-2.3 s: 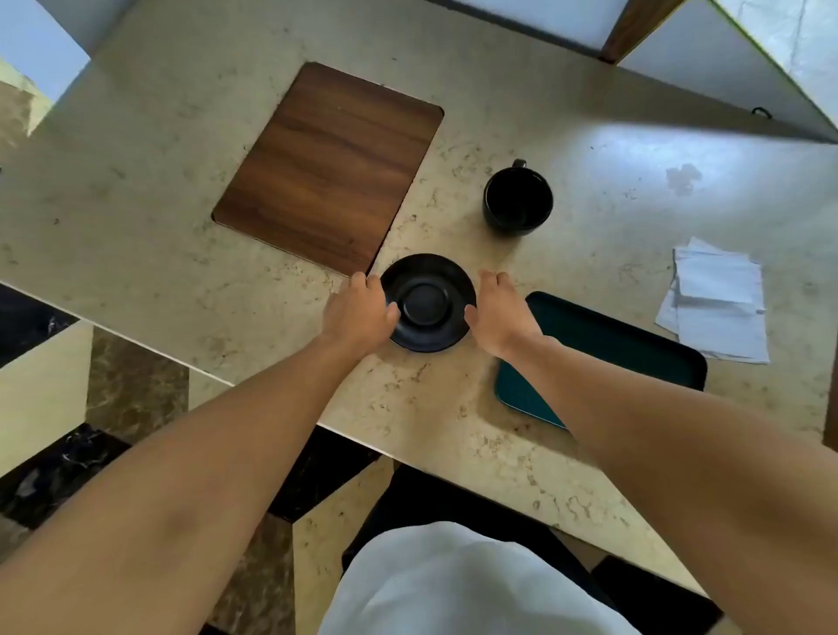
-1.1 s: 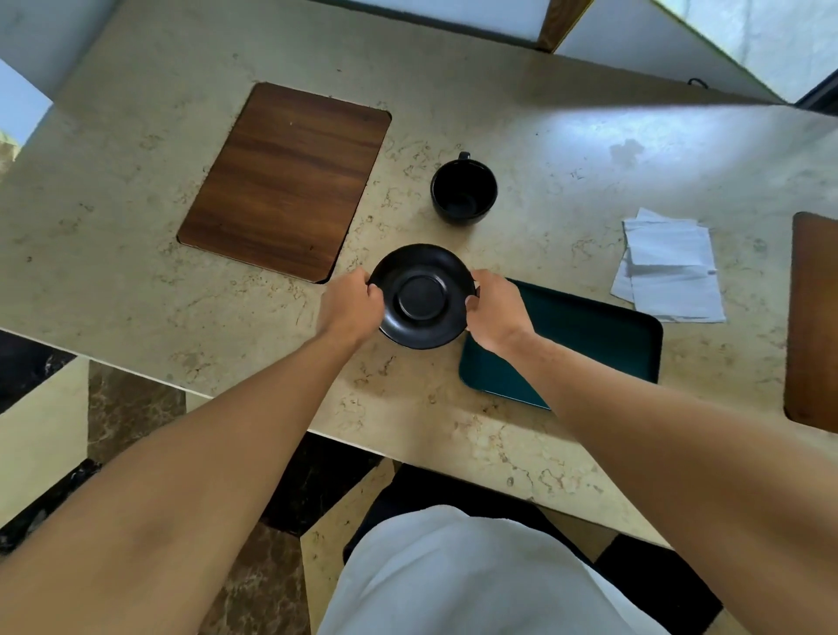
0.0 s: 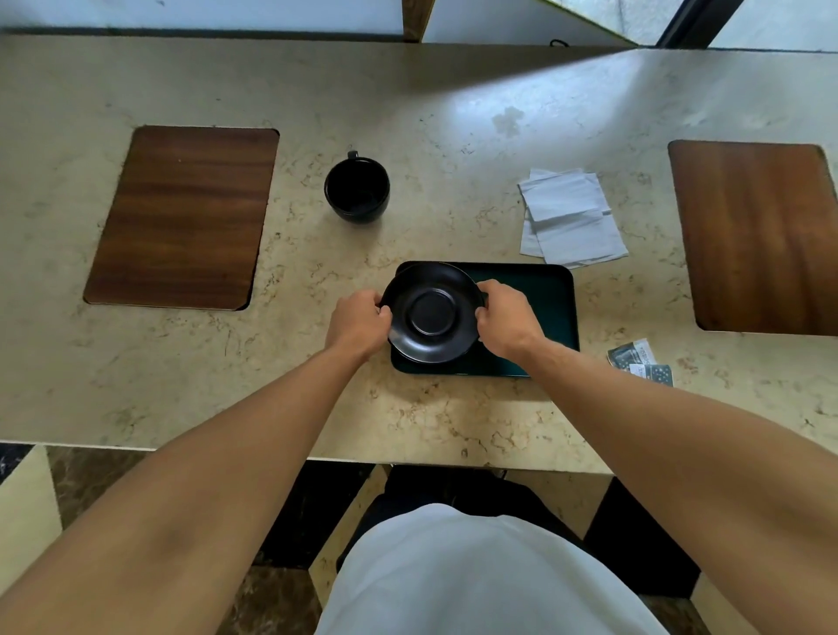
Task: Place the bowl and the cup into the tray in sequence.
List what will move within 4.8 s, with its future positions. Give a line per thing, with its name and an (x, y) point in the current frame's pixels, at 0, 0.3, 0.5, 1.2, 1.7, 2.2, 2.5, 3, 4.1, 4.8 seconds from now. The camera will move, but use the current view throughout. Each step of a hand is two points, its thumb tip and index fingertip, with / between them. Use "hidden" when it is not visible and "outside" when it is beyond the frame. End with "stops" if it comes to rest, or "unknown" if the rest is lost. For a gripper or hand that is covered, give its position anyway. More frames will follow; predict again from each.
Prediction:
black cup: (357, 189) (357, 189) (357, 189) (357, 189) (357, 189) (357, 189) (357, 189) (358, 188) (413, 255) (433, 298)
left hand: (380, 305)/(381, 316) (383, 303)/(386, 315) (384, 304)/(385, 313) (385, 298)/(377, 293) (347, 253)/(324, 236) (338, 231)/(311, 199) (353, 237)/(318, 181) (356, 229)/(334, 172) (406, 303)/(390, 235) (428, 343)/(413, 279)
right hand: (482, 309)/(480, 285) (484, 310)/(484, 288) (484, 308)/(482, 289) (484, 294)/(489, 278) (442, 234)/(451, 211) (411, 208)/(407, 177) (398, 217)/(391, 169) (379, 221)/(373, 168) (434, 297)/(431, 227) (458, 341)/(451, 273)

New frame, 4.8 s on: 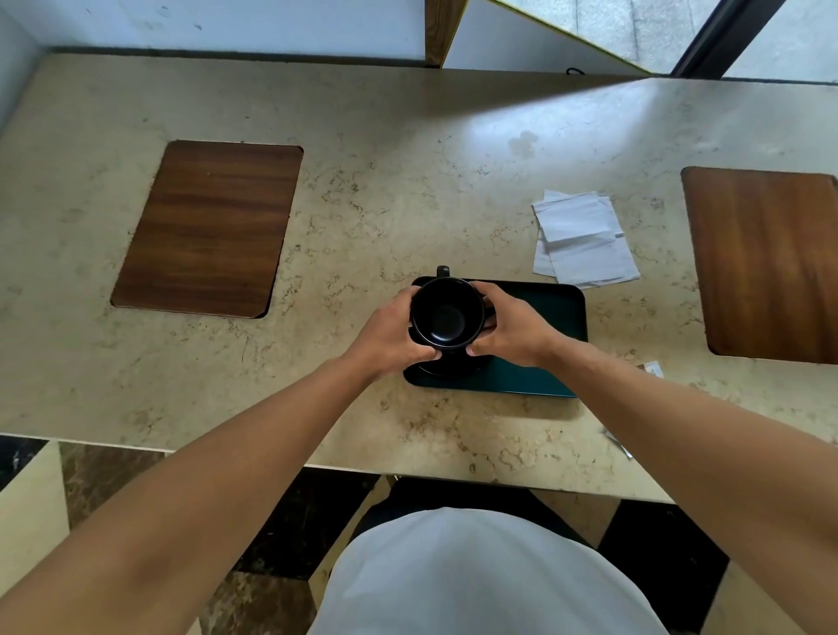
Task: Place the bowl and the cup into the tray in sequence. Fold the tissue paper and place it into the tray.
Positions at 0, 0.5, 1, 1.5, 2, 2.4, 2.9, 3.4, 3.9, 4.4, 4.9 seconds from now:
left hand: (440, 357)/(427, 294) (446, 359)/(427, 295) (446, 361)/(424, 293) (459, 319)/(420, 257) (498, 282)/(472, 228) (540, 272)/(518, 226) (555, 250)/(545, 227) (545, 243)/(542, 230) (548, 244)/(547, 232) (545, 238)/(548, 241) (548, 229)/(547, 230)
right hand: (469, 357)/(464, 289) (475, 357)/(470, 291) (479, 355)/(473, 287) (495, 306)/(492, 259) (530, 271)/(549, 246) (586, 280)/(598, 255) (630, 258)/(627, 237) (623, 239)/(621, 216) (620, 238)/(613, 218) (621, 236)/(611, 222) (612, 230)/(608, 230)

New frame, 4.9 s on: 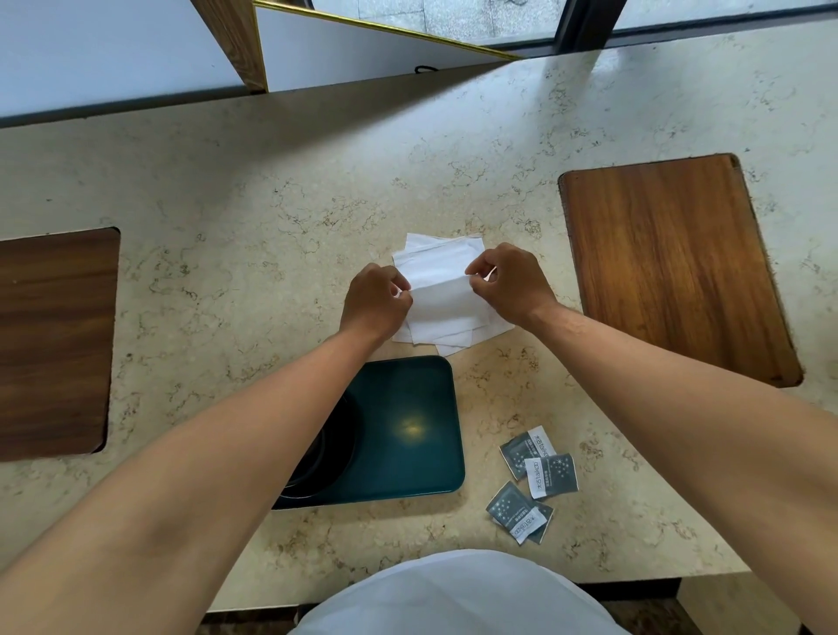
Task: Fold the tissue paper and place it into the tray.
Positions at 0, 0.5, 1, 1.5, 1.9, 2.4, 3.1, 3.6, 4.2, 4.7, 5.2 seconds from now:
white tissue: (441, 291) (431, 313) (407, 352) (410, 388) (403, 402) (406, 395) stops
white tissue: hidden (443, 281) (443, 281) (443, 281) (443, 281) (443, 281) (443, 281) (443, 281) (441, 292) (436, 298) (427, 307)
left hand: (402, 291)/(403, 291) (392, 289)/(392, 287) (371, 317)/(374, 322) (373, 372)/(379, 366) (361, 376)/(367, 378) (363, 369)/(369, 372) (370, 368)/(372, 353) (388, 307)/(387, 289) (402, 289)/(400, 271) (406, 308)/(403, 277) (392, 304)/(396, 285)
right hand: (476, 279)/(472, 278) (465, 287)/(464, 283) (443, 323)/(442, 318) (438, 373)/(445, 353) (434, 382)/(440, 376) (436, 365)/(440, 363) (435, 363)/(444, 346) (478, 302)/(479, 289) (466, 298)/(476, 270) (468, 295)/(470, 279) (459, 288)/(455, 275)

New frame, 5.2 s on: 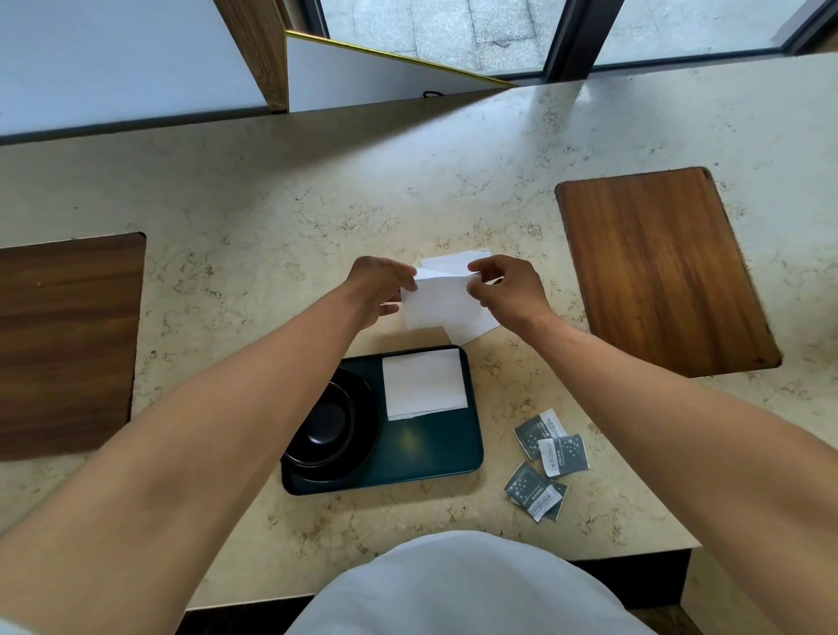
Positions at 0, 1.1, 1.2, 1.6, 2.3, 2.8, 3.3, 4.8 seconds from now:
white tissue: (443, 300) (418, 335) (418, 344) (423, 369) (425, 385) stops
white tissue: (465, 295) (465, 295) (465, 295) (465, 295) (465, 295) (465, 295) (465, 295) (444, 296)
left hand: (413, 295)/(415, 278) (384, 323)/(376, 315) (382, 335)/(376, 324) (388, 354)/(383, 347) (387, 364)/(390, 363) (395, 356)/(372, 367) (411, 321)/(400, 319) (410, 278)/(408, 276)
right hand: (475, 280)/(470, 268) (449, 311)/(453, 307) (445, 321)/(452, 310) (446, 347)/(454, 337) (447, 360)/(448, 348) (447, 347)/(450, 336) (474, 314)/(475, 304) (472, 286)/(471, 284)

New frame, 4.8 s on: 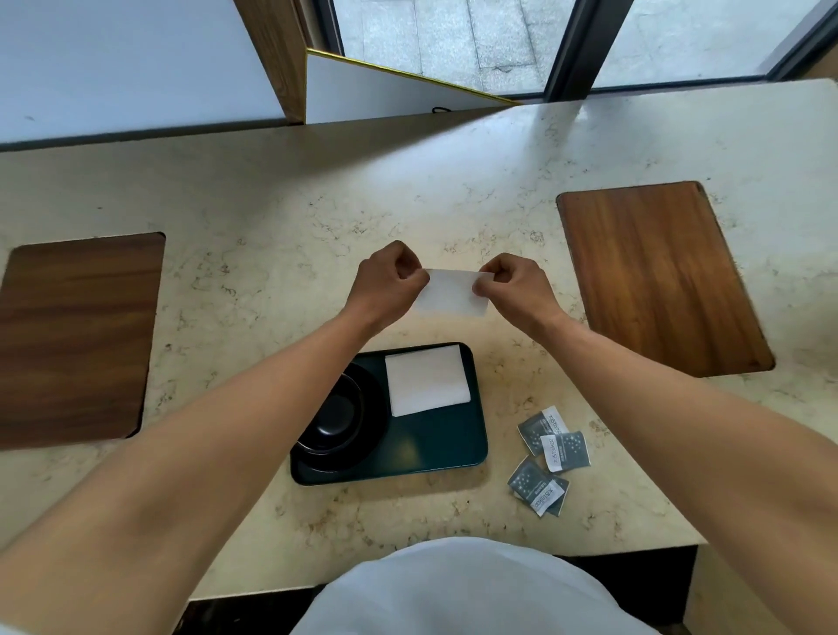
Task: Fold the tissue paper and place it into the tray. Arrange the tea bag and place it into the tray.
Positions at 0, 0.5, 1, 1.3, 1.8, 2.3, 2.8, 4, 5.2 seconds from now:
white tissue: (452, 292) (427, 327) (430, 369) (427, 378) stops
gray-green tea bag: (566, 452) (566, 452) (566, 452) (566, 452) (566, 452) (566, 452) (566, 452) (571, 459) (504, 445)
left hand: (420, 274)/(418, 272) (395, 317)/(391, 320) (393, 354)/(394, 354) (391, 356)/(388, 360) (387, 356)/(379, 359) (402, 348)/(390, 323) (438, 376)/(426, 327) (522, 460)/(517, 431) (510, 447)/(506, 439)
right hand: (478, 283)/(477, 281) (452, 307)/(456, 301) (449, 345)/(456, 337) (448, 352)/(457, 354) (454, 354)/(469, 366) (453, 347)/(467, 324) (467, 375)/(495, 326) (571, 455)/(577, 435) (509, 446)/(518, 446)

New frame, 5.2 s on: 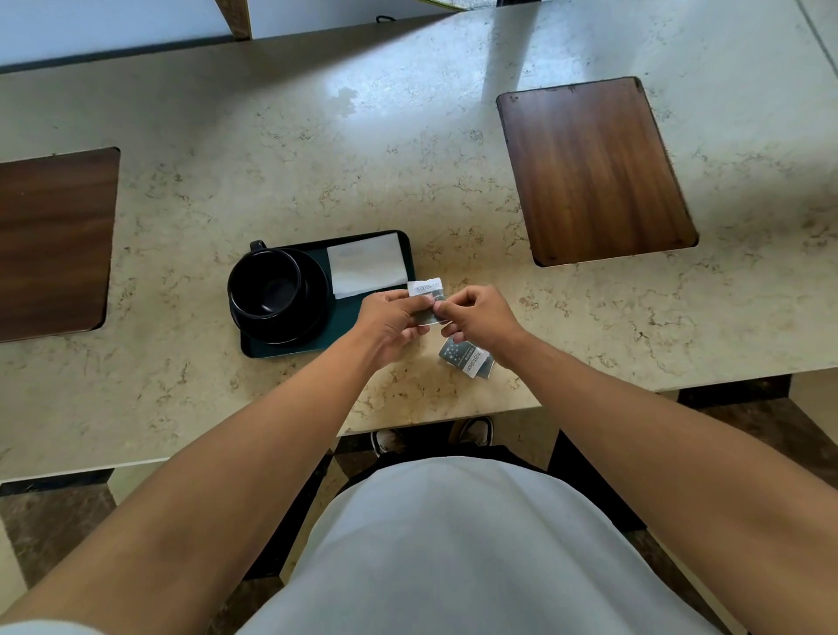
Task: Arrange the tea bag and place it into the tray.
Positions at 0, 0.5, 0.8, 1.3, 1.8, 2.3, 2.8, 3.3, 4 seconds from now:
gray-green tea bag: (426, 301) (419, 311) (408, 317) (398, 317) (413, 328) (405, 341) hidden hidden hidden
gray-green tea bag: hidden (472, 307) (476, 306) (452, 287) (416, 319) (411, 334) (406, 333) (404, 324) hidden
gray-green tea bag: (463, 355) (463, 355) (463, 355) (463, 355) (463, 355) (461, 354) (461, 314) (425, 323) (407, 336)
left hand: (434, 306)/(431, 300) (422, 312)/(425, 304) (411, 316)/(414, 310) (394, 295)/(406, 308) (418, 328)/(427, 320) (414, 333)/(419, 332) (404, 331)/(413, 328) (403, 329)/(415, 322) (408, 335)/(416, 331)
right hand: (435, 308)/(445, 311) (477, 303)/(485, 295) (469, 308)/(509, 292) (461, 281)/(462, 278) (426, 301)/(424, 296) (456, 359)/(467, 332) (460, 318)/(457, 312) (429, 333)/(433, 304) (463, 372)/(464, 341)

